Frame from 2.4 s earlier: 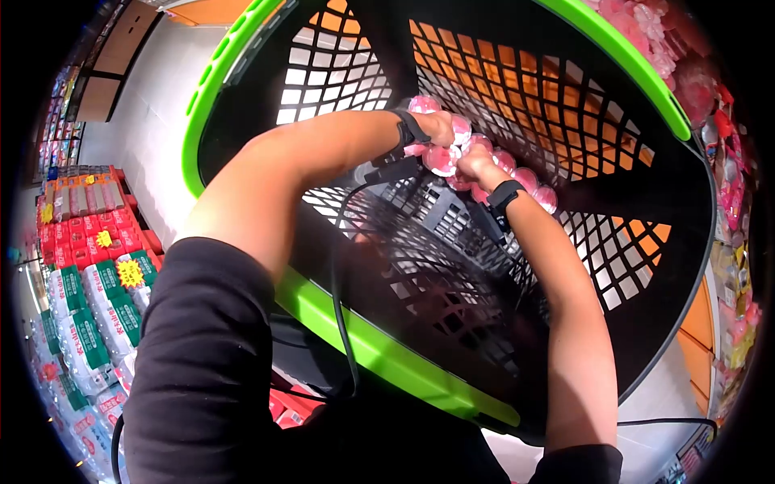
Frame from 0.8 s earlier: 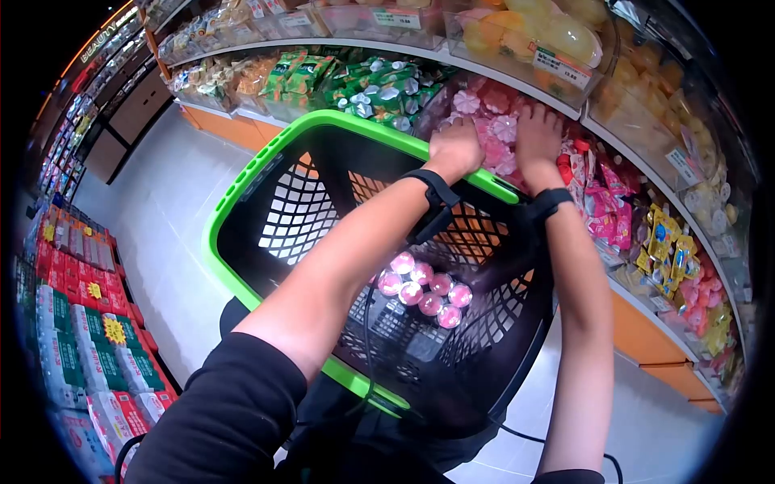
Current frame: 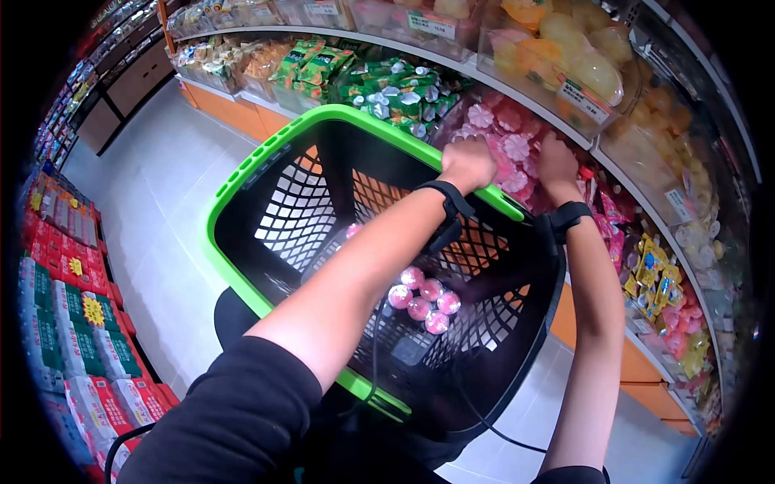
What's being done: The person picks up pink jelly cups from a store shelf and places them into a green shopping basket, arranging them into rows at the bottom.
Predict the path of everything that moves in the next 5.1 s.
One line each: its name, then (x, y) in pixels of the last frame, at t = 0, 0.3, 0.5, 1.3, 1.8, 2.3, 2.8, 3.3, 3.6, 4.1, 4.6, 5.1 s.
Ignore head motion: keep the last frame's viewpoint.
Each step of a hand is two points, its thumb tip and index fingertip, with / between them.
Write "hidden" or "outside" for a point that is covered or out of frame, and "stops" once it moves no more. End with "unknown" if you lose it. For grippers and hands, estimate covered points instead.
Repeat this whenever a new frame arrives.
pink jelly cup: hidden (514, 148) (505, 157) (453, 181) (454, 193) (450, 193) (443, 218) (411, 247) (387, 271) hidden hidden hidden
left hand: (489, 154)/(476, 146) (494, 155)/(484, 148) (494, 136)/(490, 135) (430, 178)/(445, 170) (429, 182)/(443, 180) (425, 187)/(437, 182) (424, 218)/(437, 204) (390, 241)/(393, 236) (375, 224)/(379, 219) (385, 231)/(391, 225) (386, 195)/(388, 184) (484, 157)/(477, 144)
right hand: (547, 152)/(549, 141) (522, 161)/(538, 136) (513, 174)/(524, 147) (452, 213)/(487, 164) (442, 219)/(468, 180) (441, 212)/(454, 186) (427, 239)/(453, 203) (414, 263)/(423, 235) (385, 271)/(397, 254) (385, 290)/(389, 271) (405, 220)/(416, 209) (506, 163)/(523, 146)

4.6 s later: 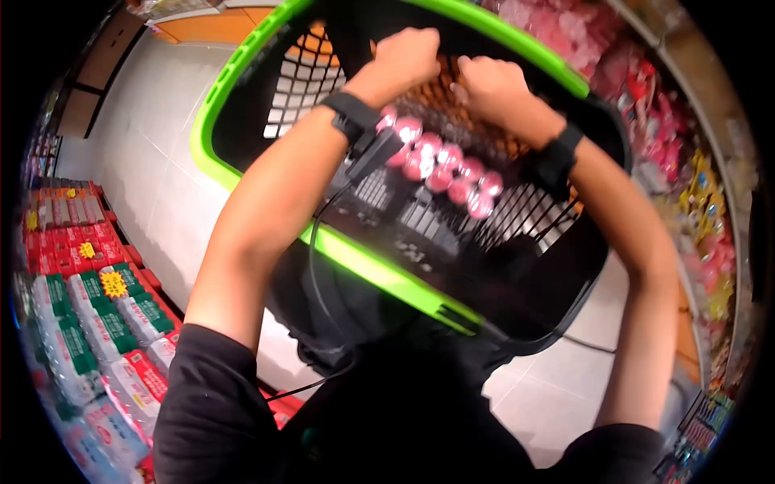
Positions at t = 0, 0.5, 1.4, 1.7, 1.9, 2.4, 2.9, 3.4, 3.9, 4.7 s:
pink jelly cup: hidden hidden hidden (563, 26) (561, 24) (559, 22) (555, 29) (555, 25) (558, 17) (562, 6)
left hand: (432, 61)/(432, 49) (557, 22)/(545, 8) (540, 31)/(533, 16) (542, 35)/(535, 22) (549, 35)/(537, 13) (547, 22)/(535, 9) (534, 17)/(545, 14) (549, 13)/(550, 3) (543, 5)/(546, 1) (551, 5)/(550, 8)
right hand: (459, 88)/(470, 77) (569, 37)/(585, 25) (552, 49)/(569, 51) (559, 39)/(569, 38) (559, 40)/(565, 33) (566, 23)/(570, 18) (574, 30)/(579, 21) (554, 27)/(556, 20) (567, 20)/(561, 13) (579, 12)/(569, 13)

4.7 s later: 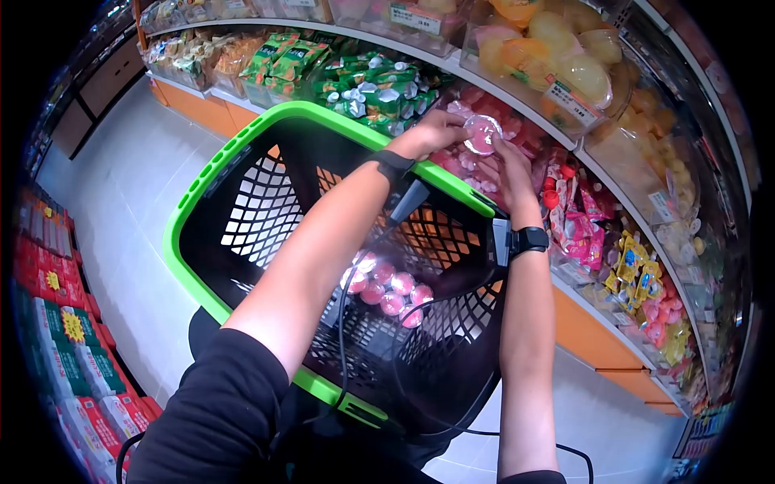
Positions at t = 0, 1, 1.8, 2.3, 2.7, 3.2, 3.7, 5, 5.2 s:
pink jelly cup: (482, 133) (486, 138) (477, 140) (430, 153) (364, 229) (373, 254) (365, 258) hidden hidden
left hand: (472, 134)/(472, 135) (470, 118)/(466, 130) (467, 120)/(465, 124) (417, 137)/(416, 130) (353, 220)/(355, 221) (370, 243)/(368, 238) (366, 230)/(362, 234) (457, 162)/(449, 134) (454, 156)/(452, 138)
right hand: (496, 137)/(490, 137) (500, 145)/(496, 143) (490, 145)/(493, 148) (452, 154)/(468, 156) (379, 235)/(381, 242) (384, 262)/(383, 269) (377, 256)/(389, 264) (467, 156)/(495, 137) (464, 157)/(488, 147)

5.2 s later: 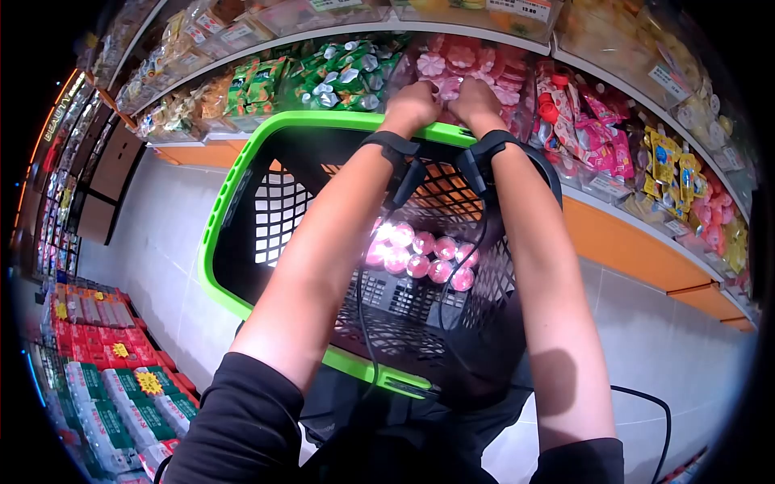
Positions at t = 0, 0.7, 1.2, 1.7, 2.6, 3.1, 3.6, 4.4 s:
pink jelly cup: (448, 90) (445, 89) (430, 79) (434, 91) (432, 84) (403, 227) (425, 241) (416, 243)
left hand: (437, 106)/(431, 91) (449, 92)/(432, 85) (424, 67)/(427, 68) (431, 80)/(429, 68) (423, 74)/(421, 65) (392, 215)/(394, 214) (419, 232)/(414, 230) (417, 233)/(414, 227)
right hand: (447, 104)/(469, 85) (450, 72)/(451, 94) (441, 70)/(435, 78) (437, 74)/(425, 73) (440, 74)/(439, 64) (403, 217)/(412, 220) (436, 241)/(436, 242) (425, 234)/(430, 229)

